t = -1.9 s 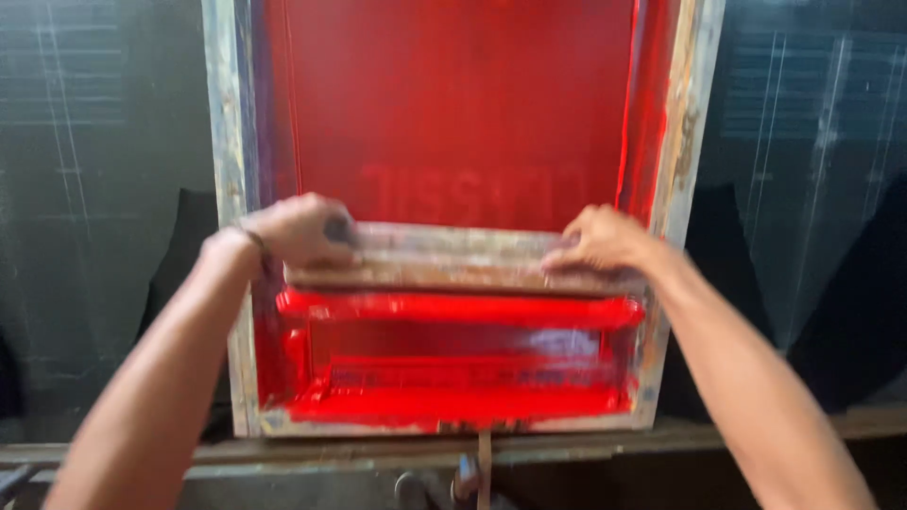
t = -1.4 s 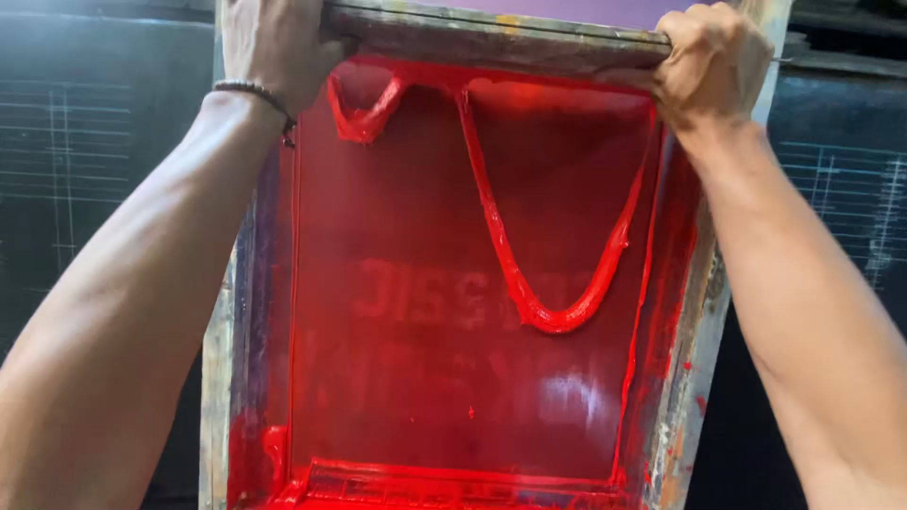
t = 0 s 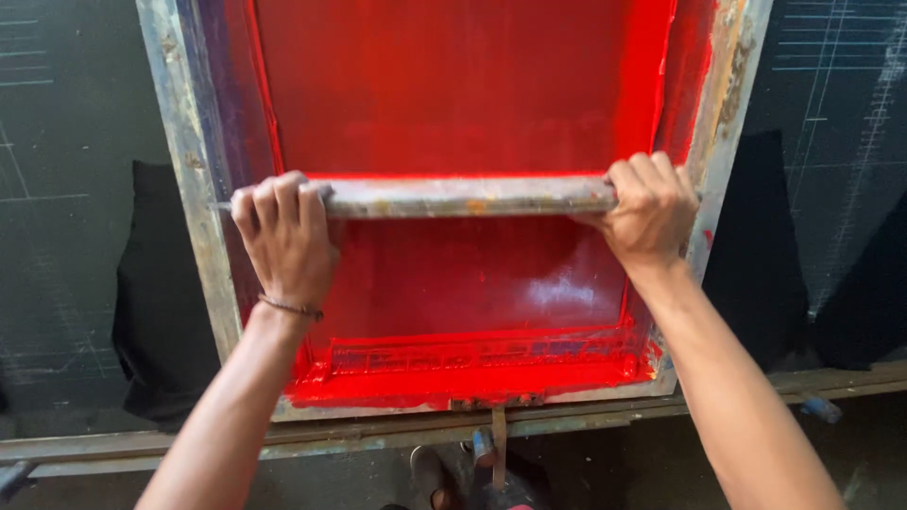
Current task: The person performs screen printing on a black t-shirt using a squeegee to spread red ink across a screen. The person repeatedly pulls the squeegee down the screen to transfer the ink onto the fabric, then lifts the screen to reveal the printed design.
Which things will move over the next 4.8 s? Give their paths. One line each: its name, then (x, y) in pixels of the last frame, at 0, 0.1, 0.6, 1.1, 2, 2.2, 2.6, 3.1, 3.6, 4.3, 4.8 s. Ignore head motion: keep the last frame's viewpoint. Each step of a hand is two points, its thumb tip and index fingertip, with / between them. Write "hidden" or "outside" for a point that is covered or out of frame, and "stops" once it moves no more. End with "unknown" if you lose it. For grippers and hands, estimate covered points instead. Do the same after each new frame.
paint-stained squeegee: (468, 197) (466, 232) (467, 368) (480, 21) outside (455, 45) (461, 155) (469, 293) (467, 396) (459, 371) (453, 359)
left hand: (312, 204)/(319, 197) (312, 243)/(324, 232) (340, 376)/(342, 367) (299, 65)/(283, 3) outside (281, 94)/(281, 44) (301, 188)/(308, 165) (338, 312)/(336, 300) (351, 409)/(350, 396) (356, 393)/(342, 365) (354, 371)/(349, 331)
right hand: (568, 189)/(613, 191) (578, 207)/(608, 224) (560, 362)/(594, 358) (624, 0)/(663, 27) outside (554, 59)/(635, 41) (553, 166)/(616, 141) (569, 272)/(604, 284) (568, 376)/(589, 381) (538, 386)/(573, 366) (536, 364)/(565, 349)

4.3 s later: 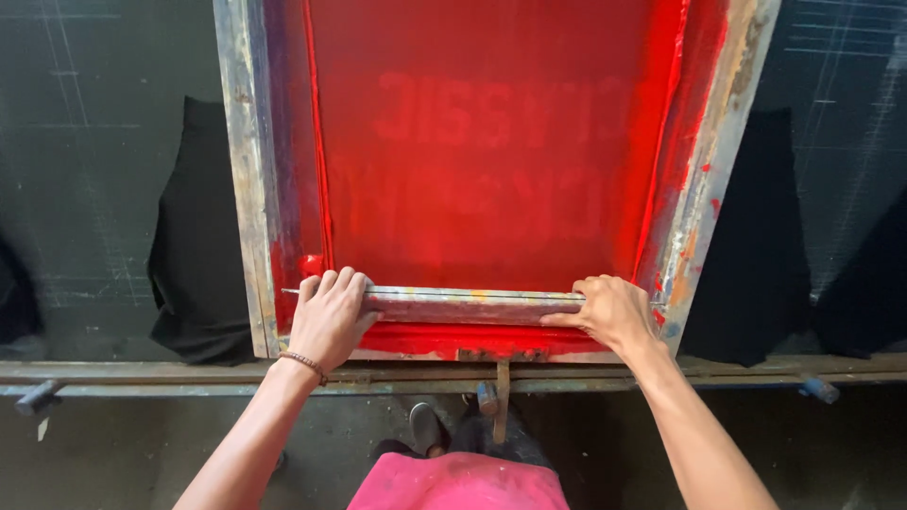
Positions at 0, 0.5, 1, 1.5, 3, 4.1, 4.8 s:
paint-stained squeegee: (471, 305) (466, 292) outside outside (490, 196) outside outside
left hand: (373, 320)/(362, 293) (374, 294)/(371, 261) outside outside (348, 210)/(364, 190) (358, 12)/outside outside
right hand: (544, 320)/(578, 309) (544, 299)/(571, 292) outside outside (602, 173)/(617, 191) outside/(668, 8) outside

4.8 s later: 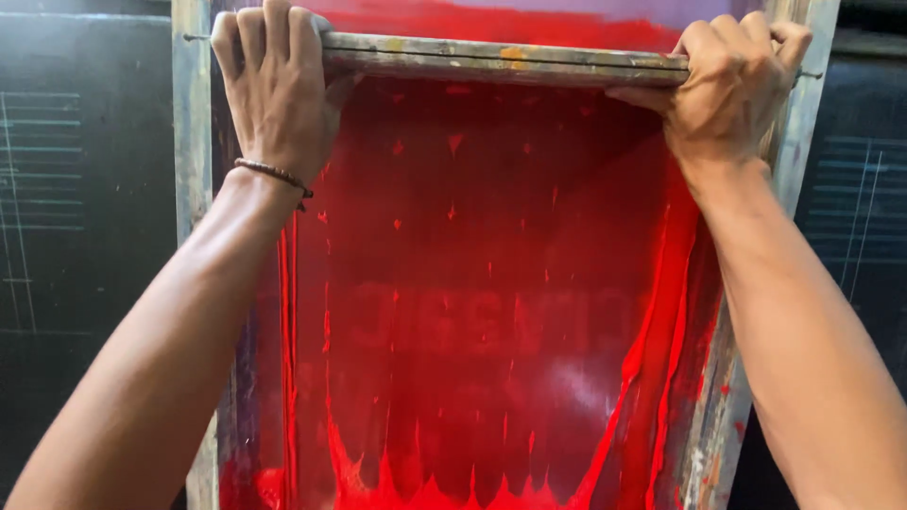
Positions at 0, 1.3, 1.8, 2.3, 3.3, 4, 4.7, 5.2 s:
paint-stained squeegee: (503, 61) (487, 297) (481, 374) (479, 458) outside outside outside outside
wood-framed red printing screen: (489, 269) (489, 269) (489, 269) (489, 269) (489, 269) (489, 269) (478, 250) (490, 237)
left hand: (357, 65)/(307, 38) (325, 377)/(315, 367) (313, 455)/(323, 437) outside outside outside (190, 503)/(193, 494) (179, 492)/(180, 492)
right hand: (591, 86)/(693, 68) (594, 355)/(642, 358) (618, 418)/(628, 447) outside outside outside outside outside

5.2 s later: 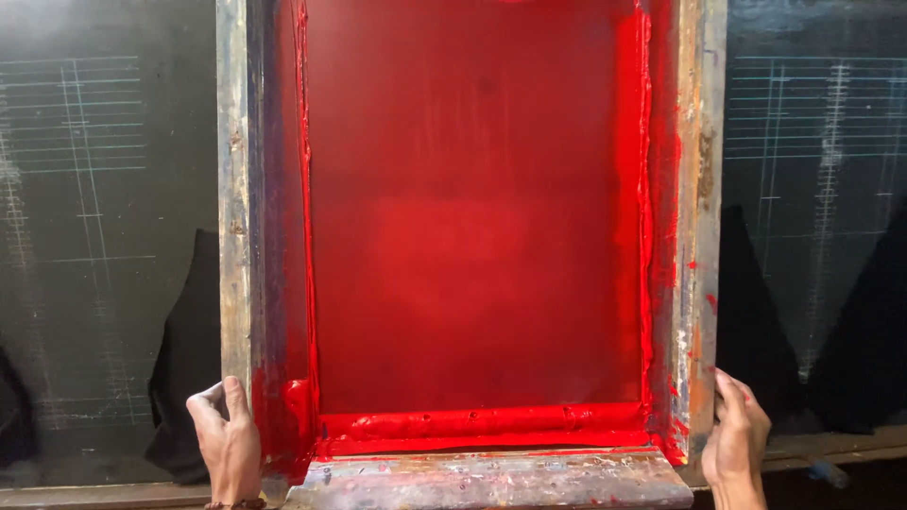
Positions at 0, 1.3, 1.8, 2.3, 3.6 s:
wood-framed red printing screen: (475, 201) (482, 211) (503, 234) (533, 213) (544, 230)
left hand: (227, 382)/(225, 394) (198, 393)/(213, 396) (216, 381)/(233, 385) (263, 387)/(270, 390) (329, 416)/(316, 401)

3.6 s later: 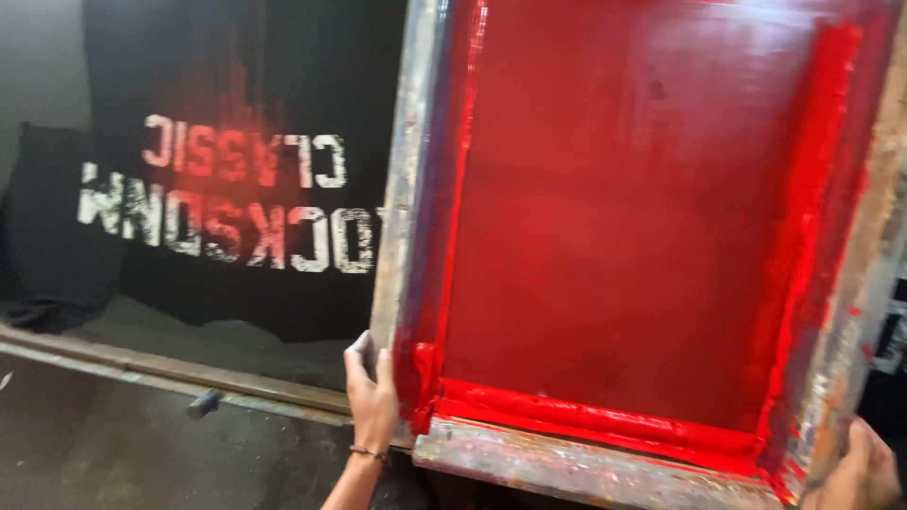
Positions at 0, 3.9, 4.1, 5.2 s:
wood-framed red printing screen: (631, 213) (278, 139) stops
left hand: (382, 353)/(370, 336) (235, 362)/(229, 376) (233, 361)/(232, 373) (222, 357)/(221, 368)
right hand: (857, 425)/(854, 420) (356, 378)/(347, 405) (350, 375)/(343, 406) (358, 378)/(358, 403)

